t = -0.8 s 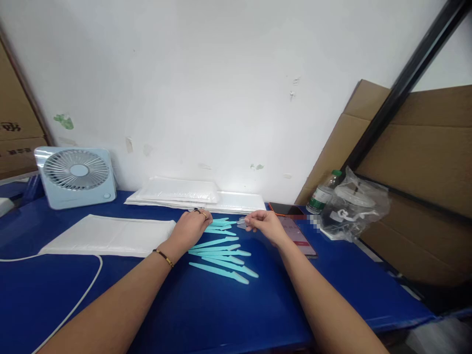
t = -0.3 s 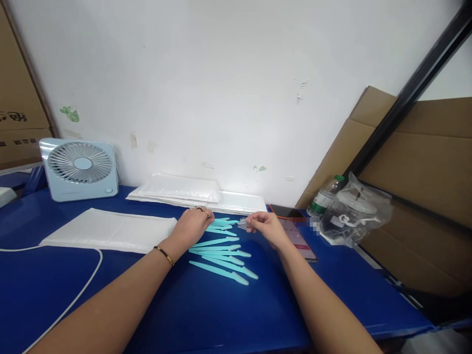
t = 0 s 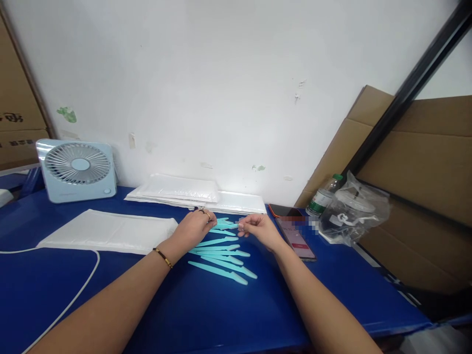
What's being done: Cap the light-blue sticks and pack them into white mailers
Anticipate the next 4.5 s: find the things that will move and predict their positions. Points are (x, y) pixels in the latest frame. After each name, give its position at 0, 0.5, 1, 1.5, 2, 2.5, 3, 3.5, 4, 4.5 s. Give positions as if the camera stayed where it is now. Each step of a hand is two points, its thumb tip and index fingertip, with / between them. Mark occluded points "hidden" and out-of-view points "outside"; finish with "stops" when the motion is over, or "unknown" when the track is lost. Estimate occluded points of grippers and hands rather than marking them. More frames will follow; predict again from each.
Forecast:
left hand: (215, 222)/(215, 226) (211, 230)/(211, 231) (210, 230)/(208, 234) (215, 232)/(212, 237) (210, 227)/(207, 230) (210, 225)/(205, 232) (203, 223)/(205, 228) (211, 222)/(213, 222) (213, 222)/(214, 223) (208, 224)/(209, 221)
right hand: (241, 225)/(240, 226) (247, 229)/(244, 230) (246, 229)/(244, 232) (240, 235)/(237, 238) (245, 224)/(242, 224) (237, 218)/(236, 218) (240, 216)/(238, 211) (247, 213)/(246, 215) (245, 213)/(244, 216) (243, 227)/(243, 226)

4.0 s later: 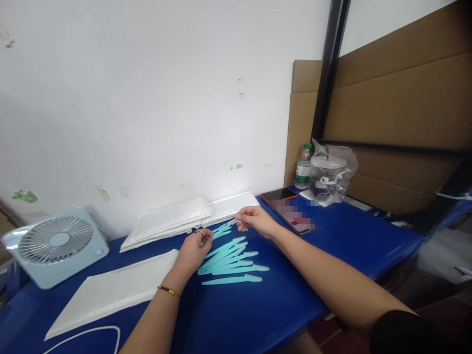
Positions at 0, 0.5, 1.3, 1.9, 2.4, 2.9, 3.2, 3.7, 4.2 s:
light-blue stick: hidden hidden (216, 230) (216, 230) (216, 230) (216, 230) (216, 230) (216, 230) (225, 233)
clear plastic cap: hidden (241, 227) (237, 230) (233, 232) hidden hidden hidden hidden hidden
clear plastic cap: hidden hidden hidden hidden (251, 213) (239, 229) (235, 231) hidden hidden
clear plastic cap: hidden hidden hidden hidden hidden hidden hidden (243, 217) (235, 228)
left hand: (212, 238)/(214, 238) (209, 241)/(210, 238) (212, 242)/(210, 245) (213, 242)/(211, 245) (215, 239)/(216, 235) (223, 244)/(223, 236) (226, 244)/(226, 236) (217, 239)/(210, 228) (226, 246)/(223, 232)
right hand: (237, 217)/(238, 219) (243, 228)/(243, 228) (239, 231)/(238, 230) (238, 233)/(236, 233) (252, 216)/(249, 216) (243, 231)/(242, 229) (240, 231)/(235, 230) (249, 216)/(242, 218) (239, 227)/(237, 227)

